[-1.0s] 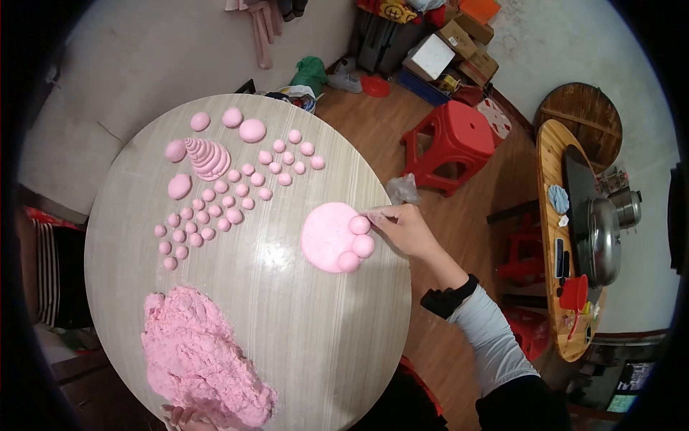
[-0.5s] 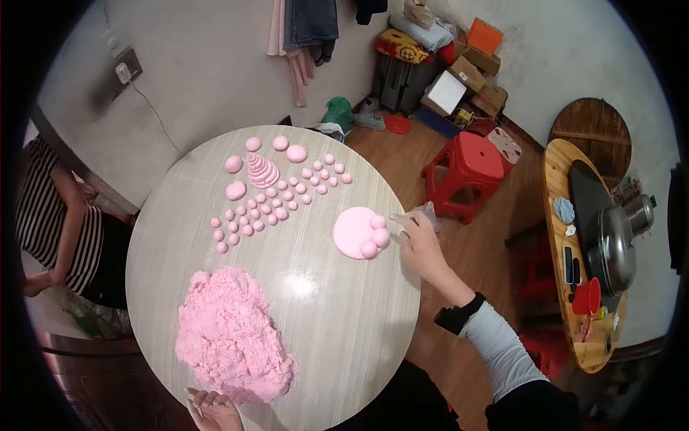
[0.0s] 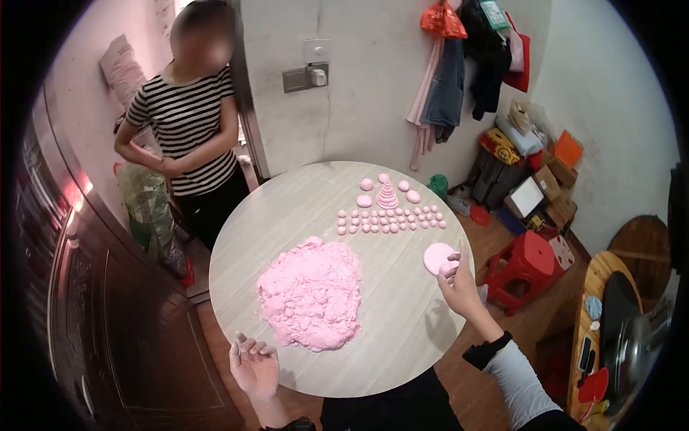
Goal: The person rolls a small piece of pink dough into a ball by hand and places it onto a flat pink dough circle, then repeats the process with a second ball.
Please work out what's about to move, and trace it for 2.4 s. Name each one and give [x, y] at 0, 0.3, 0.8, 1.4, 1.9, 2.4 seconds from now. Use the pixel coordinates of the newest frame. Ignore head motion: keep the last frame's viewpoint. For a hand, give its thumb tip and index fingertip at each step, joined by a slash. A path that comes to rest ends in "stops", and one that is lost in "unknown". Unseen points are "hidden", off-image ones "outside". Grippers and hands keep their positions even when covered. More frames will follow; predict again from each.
small piece of pink dough: hidden hidden hidden hidden [331, 332] [373, 308]
left hand: [231, 344]/[234, 333] [244, 356]/[246, 348] [236, 380]/[238, 375] [219, 393]/[218, 391] [250, 347]/[253, 342] [257, 346]/[261, 341]
right hand: [440, 279]/[459, 243] [427, 305]/[424, 287] [343, 347]/[338, 343] [336, 346]/[331, 340] [336, 338]/[324, 324] [364, 286]/[361, 298]

